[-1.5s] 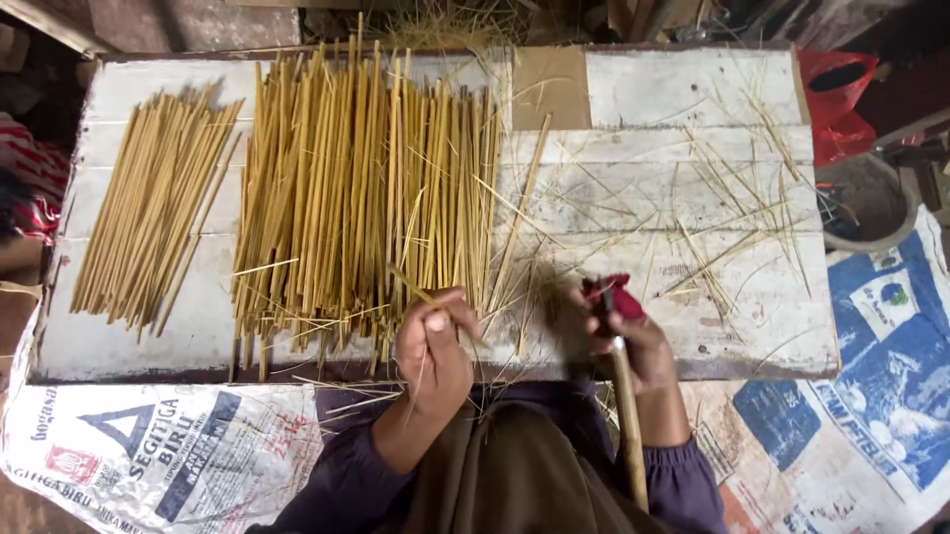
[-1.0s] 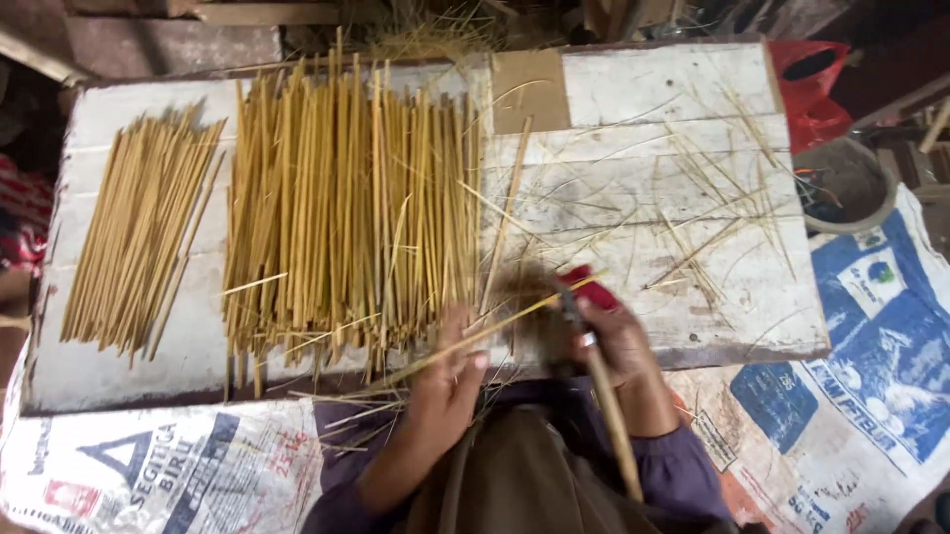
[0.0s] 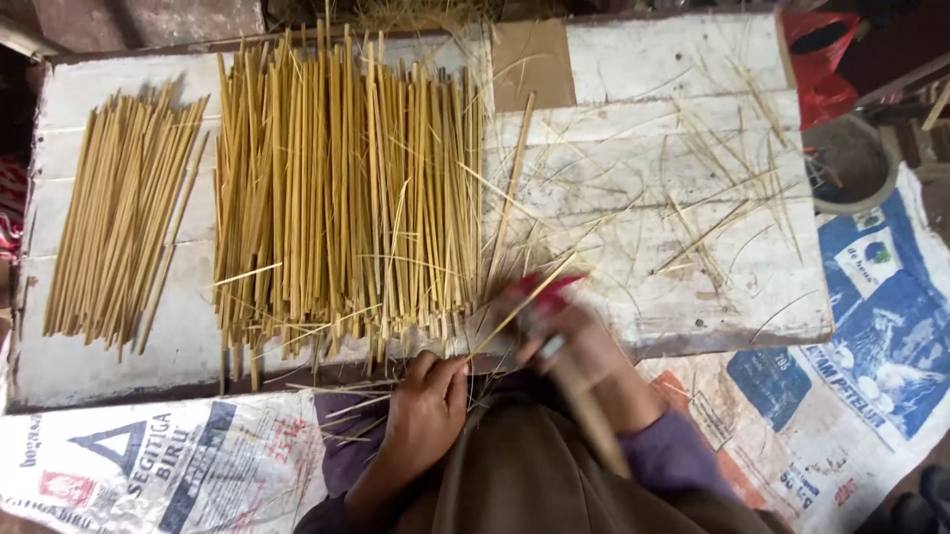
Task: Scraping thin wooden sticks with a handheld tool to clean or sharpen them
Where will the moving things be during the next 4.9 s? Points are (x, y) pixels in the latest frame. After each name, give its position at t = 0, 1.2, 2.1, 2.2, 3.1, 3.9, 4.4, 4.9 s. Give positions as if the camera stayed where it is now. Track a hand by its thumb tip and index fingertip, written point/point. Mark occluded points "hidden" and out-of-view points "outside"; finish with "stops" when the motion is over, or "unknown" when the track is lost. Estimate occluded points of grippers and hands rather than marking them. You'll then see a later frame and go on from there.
knife with long wooden handle: (573, 389) (535, 412) (586, 372) (523, 410) (545, 397) (534, 407) (543, 386) (514, 408)
thin bamboo stick: (512, 314) (496, 324) (490, 320) (484, 334) (490, 332) (481, 340) (447, 361) (452, 357)
left hand: (462, 372)/(465, 359) (450, 392)/(458, 367) (444, 393)/(455, 376) (448, 386)/(458, 374) (447, 396)/(463, 371) (434, 402)/(459, 394) (436, 385)/(445, 376) (443, 379)/(429, 373)
right hand: (542, 328)/(531, 322) (483, 362)/(465, 350) (553, 304)/(542, 300) (473, 366)/(457, 359) (489, 337)/(467, 313) (483, 352)/(459, 325) (496, 314)/(476, 303) (465, 365)/(452, 351)

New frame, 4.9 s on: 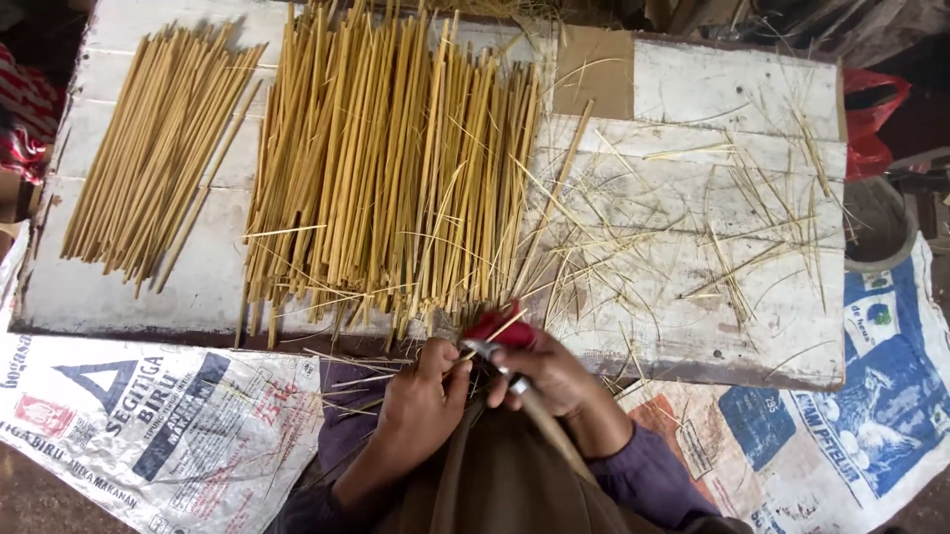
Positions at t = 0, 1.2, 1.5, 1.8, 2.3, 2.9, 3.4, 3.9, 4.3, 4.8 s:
knife with long wooden handle: (534, 408) (580, 378) (649, 334) (450, 272) (455, 313) (667, 396) (657, 392) (662, 405) (555, 411) (545, 413)
thin bamboo stick: (478, 347) (496, 326) (440, 313) (216, 250) hidden hidden hidden hidden hidden hidden
thin bamboo stick: (554, 194) (554, 194) (554, 194) (554, 194) (554, 194) (554, 197) (643, 293) (620, 296) (568, 296) (552, 314)
left hand: (466, 368)/(453, 359) (411, 397)/(414, 392) (343, 402)/(346, 404) (215, 271)/(210, 278) (168, 251)/(150, 256) (541, 262)/(543, 262) (549, 353)/(563, 339) (533, 362)/(532, 352) (494, 356)/(498, 350) (488, 368)/(495, 361)
right hand: (492, 357)/(478, 341) (542, 309)/(520, 279) (641, 247)/(627, 221) (373, 184)/(350, 159) (396, 234)/(366, 211) (671, 318)/(659, 288) (651, 299)/(649, 297) (654, 316)/(644, 292) (510, 353)/(503, 343) (505, 363)/(495, 361)

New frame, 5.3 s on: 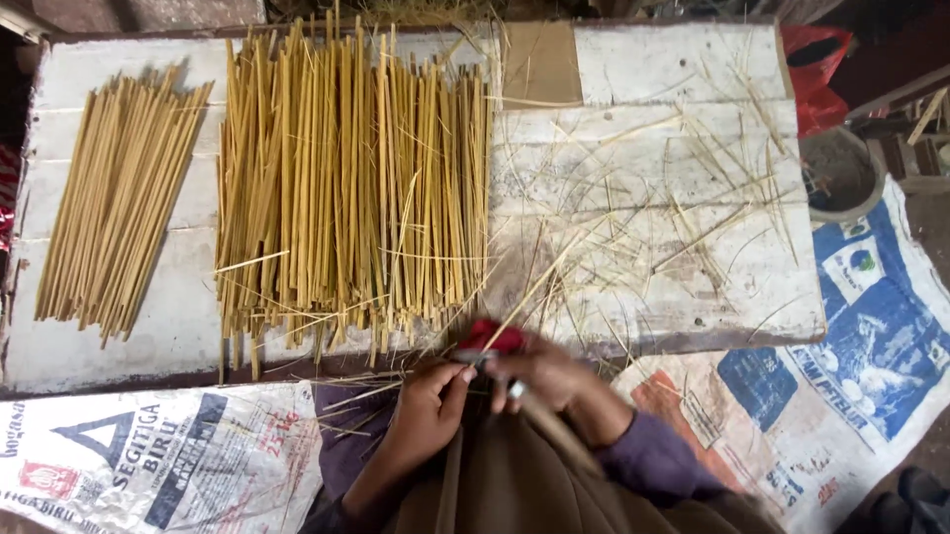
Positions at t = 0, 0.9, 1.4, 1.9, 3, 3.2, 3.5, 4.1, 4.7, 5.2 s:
knife with long wooden handle: (534, 411) (530, 420) (549, 400) (620, 350) (557, 390) (649, 333) (551, 386) (616, 345) (537, 399) (550, 384)
thin bamboo stick: (524, 301) (511, 317) (514, 308) (507, 306) (514, 312) (528, 319) (516, 307) (513, 323) (515, 301) (511, 304)
left hand: (466, 375)/(477, 372) (464, 386)/(479, 387) (461, 383)/(475, 378) (450, 379)/(456, 371) (467, 373)/(469, 366) (462, 393)/(466, 383) (462, 374)/(463, 370) (453, 384)/(453, 379) (457, 358)/(454, 363) (450, 356)/(451, 359)
right hand: (488, 366)/(465, 340) (482, 380)/(459, 360) (501, 342)/(470, 305) (589, 277)/(586, 261) (511, 326)/(488, 319) (624, 238)/(606, 220) (504, 329)/(481, 303) (585, 270)/(565, 251) (492, 341)/(471, 303) (506, 327)/(486, 302)

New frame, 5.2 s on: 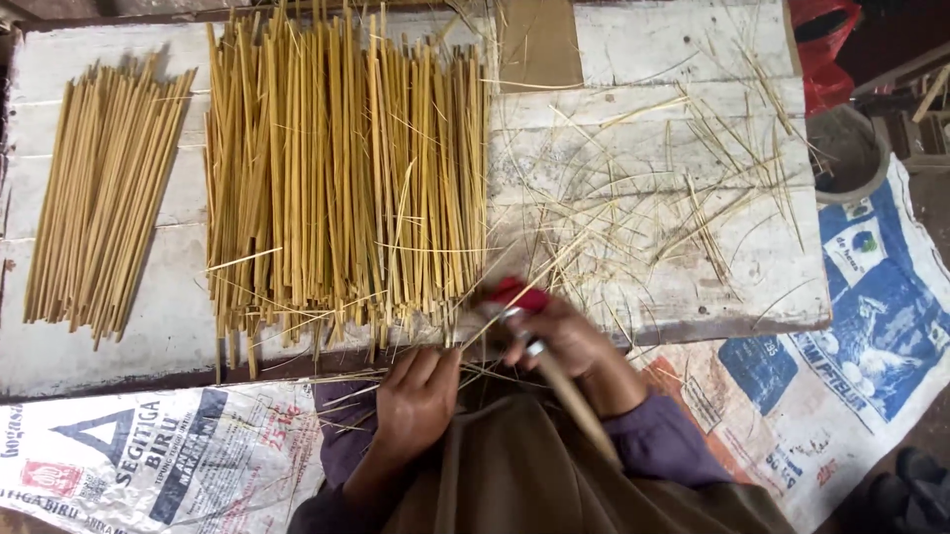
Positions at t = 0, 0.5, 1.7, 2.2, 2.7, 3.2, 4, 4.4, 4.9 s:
knife with long wooden handle: (557, 378) (563, 371) (548, 393) (618, 359) (575, 372) (563, 384) (617, 332) (591, 355) (585, 337)
thin bamboo stick: (517, 300) (513, 298) (489, 338) (407, 302) (449, 353) (513, 311) (499, 323) stops
left hand: (455, 353)/(455, 356) (455, 361)/(450, 355) (472, 366)/(477, 360) (404, 312)/(432, 288) (469, 351)/(479, 325) (466, 375)/(468, 363) (442, 396)/(447, 399) (447, 394)/(457, 377) (447, 395)/(457, 382)
right hand: (511, 322)/(490, 296) (515, 313)/(500, 304) (507, 347)/(506, 344) (597, 286)/(575, 262) (541, 301)/(521, 281) (524, 310)/(502, 305) (577, 244)/(567, 204) (546, 272)/(515, 245) (547, 264)/(529, 247)

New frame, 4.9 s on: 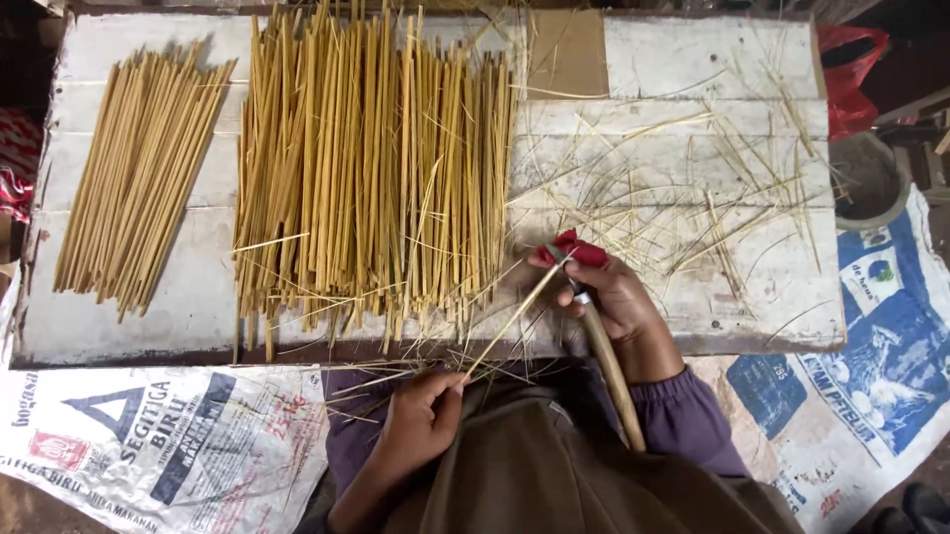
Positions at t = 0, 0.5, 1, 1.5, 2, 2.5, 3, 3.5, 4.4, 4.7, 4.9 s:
knife with long wooden handle: (600, 341) (595, 350) (572, 372) (540, 395) (547, 395) (583, 381) (578, 367) (524, 399) (602, 389) (592, 386) (557, 401)
thin bamboo stick: (517, 316) (514, 320) (510, 321) (512, 318) (505, 327) (503, 335) (471, 347) (476, 343) (391, 401) (509, 354) (515, 333)
left hand: (459, 389)/(469, 377) (462, 388)/(474, 380) (461, 393)/(475, 366) (464, 386)/(479, 364) (454, 392)/(475, 378) (435, 396)/(459, 379) (455, 369)/(463, 365) (458, 366)/(462, 360) (414, 384)/(406, 376) (479, 396)/(484, 361) (467, 386)/(470, 386)
right hand: (567, 266)/(549, 250) (559, 277)/(539, 260) (525, 306)/(501, 280) (506, 355)/(483, 331) (505, 332)/(489, 307) (543, 314)/(526, 290) (540, 293)/(520, 273) (477, 358)/(466, 350) (651, 271)/(537, 276) (558, 308)/(537, 288) (513, 338)/(494, 321)

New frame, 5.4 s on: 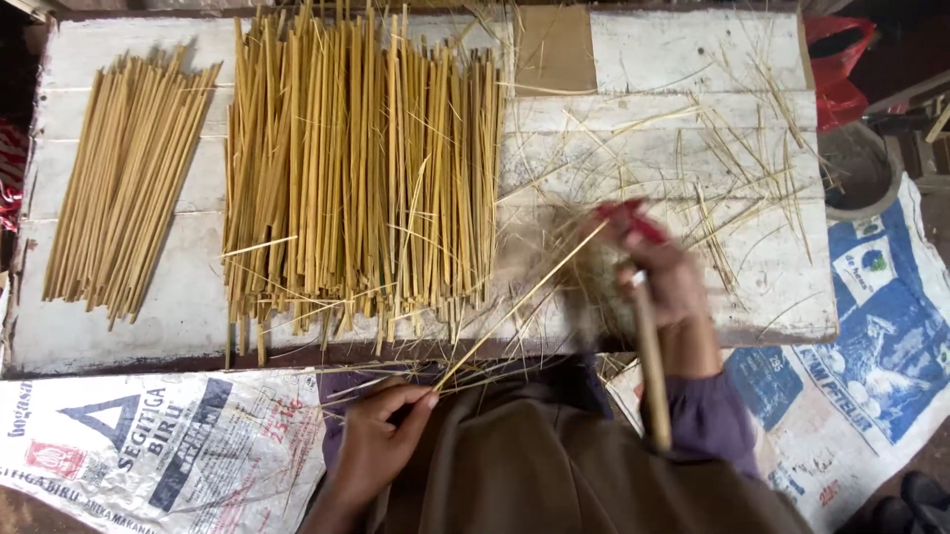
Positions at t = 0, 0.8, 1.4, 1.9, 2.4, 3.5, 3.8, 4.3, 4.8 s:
knife with long wooden handle: (647, 334) (604, 338) (365, 262) (490, 311) (581, 352) (574, 390) (577, 396) (529, 411) (528, 416)
thin bamboo stick: (520, 304) (483, 338) (153, 281) hidden hidden hidden hidden hidden hidden
thin bamboo stick: hidden hidden hidden hidden hidden (333, 153) (463, 262) (525, 293) (521, 296)
left hand: (431, 398)/(439, 395) (382, 431)/(388, 429) (152, 313)/(140, 313) (155, 256)/(67, 246) (358, 229)/(330, 204) (356, 253)/(341, 232) (421, 385)/(436, 363) (461, 375)/(468, 365) (463, 378)/(470, 375)
right hand: (626, 240)/(606, 214) (571, 267)/(553, 237) (258, 187)/(249, 170) (449, 239)/(424, 224) (549, 280)/(541, 271) (540, 331)/(529, 318) (544, 345)/(521, 326) (481, 369)/(470, 357) (479, 374)/(464, 361)

